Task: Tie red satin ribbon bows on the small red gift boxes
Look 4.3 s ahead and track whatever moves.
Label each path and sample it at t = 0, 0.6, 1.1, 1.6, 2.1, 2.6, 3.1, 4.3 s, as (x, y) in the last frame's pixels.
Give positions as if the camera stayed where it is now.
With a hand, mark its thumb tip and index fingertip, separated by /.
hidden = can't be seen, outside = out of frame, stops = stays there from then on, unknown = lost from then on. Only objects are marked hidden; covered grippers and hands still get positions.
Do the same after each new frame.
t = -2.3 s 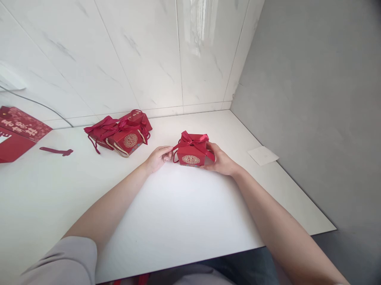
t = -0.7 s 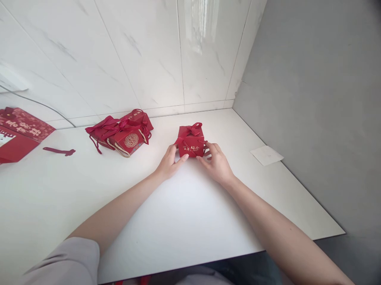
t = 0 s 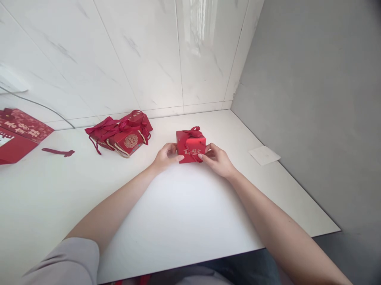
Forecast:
left hand: (183, 156)/(180, 151) (178, 150)/(182, 149) (178, 150)/(182, 149) (178, 150)/(182, 150) (178, 150)/(182, 149) (179, 150)/(182, 148) (178, 150)/(182, 148) (183, 157)/(178, 153)

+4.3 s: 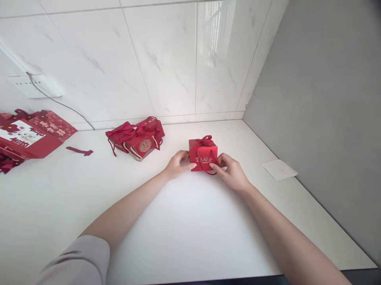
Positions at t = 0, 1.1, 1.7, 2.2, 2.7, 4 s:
small red gift box with satin bow: (203, 155) (197, 156) (194, 170) (195, 173) (197, 167) (198, 152)
left hand: (194, 164)/(190, 159) (169, 141)/(163, 149) (153, 159)/(147, 160) (174, 179)/(177, 169) (194, 186)/(202, 169) (182, 148)/(203, 156)
right hand: (212, 164)/(217, 166) (236, 152)/(235, 148) (237, 149)/(234, 152) (223, 161)/(230, 173) (209, 196)/(214, 185) (207, 164)/(212, 145)

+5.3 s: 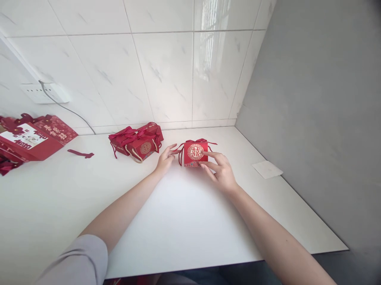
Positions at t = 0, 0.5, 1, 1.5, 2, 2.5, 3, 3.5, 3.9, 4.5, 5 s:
small red gift box with satin bow: (195, 154) (195, 161) (196, 162) (199, 164) (202, 167) (198, 167) (193, 167) (198, 163) (197, 158) stops
left hand: (179, 154)/(178, 144) (191, 174)/(191, 152) (184, 179)/(188, 156) (178, 163)/(184, 155) (189, 179)/(188, 147) unknown
right hand: (204, 165)/(200, 164) (205, 173)/(207, 174) (212, 172)/(213, 168) (221, 168)/(223, 175) (214, 179)/(215, 177) (209, 183)/(212, 178) (219, 167)/(221, 174) (207, 183)/(213, 183) (203, 176)/(210, 179) (203, 174)/(213, 180) (204, 174)/(213, 180)

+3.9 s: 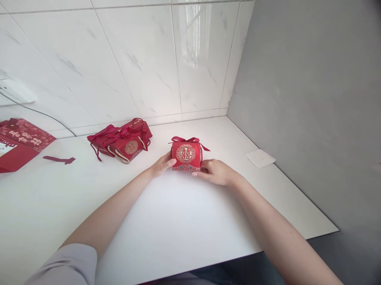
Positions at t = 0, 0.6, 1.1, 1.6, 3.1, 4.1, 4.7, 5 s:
left hand: (176, 160)/(184, 150) (176, 162)/(184, 151) (176, 162)/(184, 150) (176, 163)/(183, 149) (176, 162)/(183, 150) (176, 161)/(175, 142) (179, 162)/(175, 148) (174, 156)/(174, 149)
right hand: (193, 174)/(202, 176) (194, 172)/(205, 177) (194, 172)/(205, 176) (194, 172)/(207, 176) (194, 171)/(205, 177) (212, 169)/(216, 173) (202, 167)/(203, 170) (194, 163)/(200, 168)

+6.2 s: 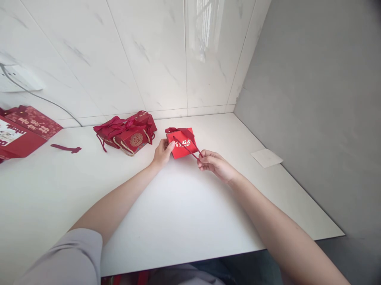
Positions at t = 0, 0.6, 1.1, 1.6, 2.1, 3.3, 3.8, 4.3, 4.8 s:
small red gift box with satin bow: (182, 142) (180, 143) (189, 155) (189, 158) (194, 148) (200, 150) stops
left hand: (174, 141)/(172, 142) (166, 137)/(177, 138) (178, 147)/(178, 145) (174, 147)/(173, 150) (165, 135)/(158, 140) (177, 146)/(180, 150) (176, 156)/(174, 158) (177, 163)/(176, 165) (181, 167)/(183, 167)
right hand: (201, 160)/(203, 161) (202, 165)/(200, 160) (209, 153)/(210, 149) (212, 152)/(212, 152) (241, 133)/(242, 133) (223, 140)/(222, 147) stops

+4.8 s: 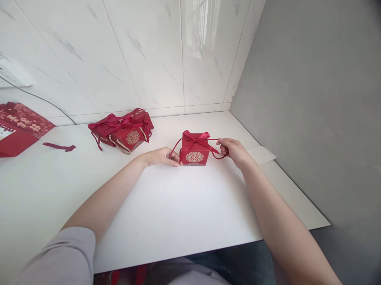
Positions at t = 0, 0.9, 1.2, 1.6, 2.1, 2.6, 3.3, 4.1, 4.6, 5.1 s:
small red gift box with satin bow: (195, 150) (195, 150) (193, 147) (194, 146) (194, 147) (192, 151) (190, 167) stops
left hand: (178, 165)/(179, 165) (158, 140)/(153, 147) (156, 137)/(153, 144) (156, 136)/(156, 144) (157, 137)/(150, 145) (169, 135)/(168, 133) (191, 151)/(191, 151) (193, 158)/(191, 158) stops
right hand: (218, 138)/(218, 145) (225, 137)/(232, 144) (237, 127)/(241, 137) (241, 128)/(247, 140) (237, 130)/(240, 139) (216, 137)/(215, 149) (215, 141)/(213, 149) (206, 148)/(208, 156) (192, 155)/(197, 156) (209, 140)/(207, 146)

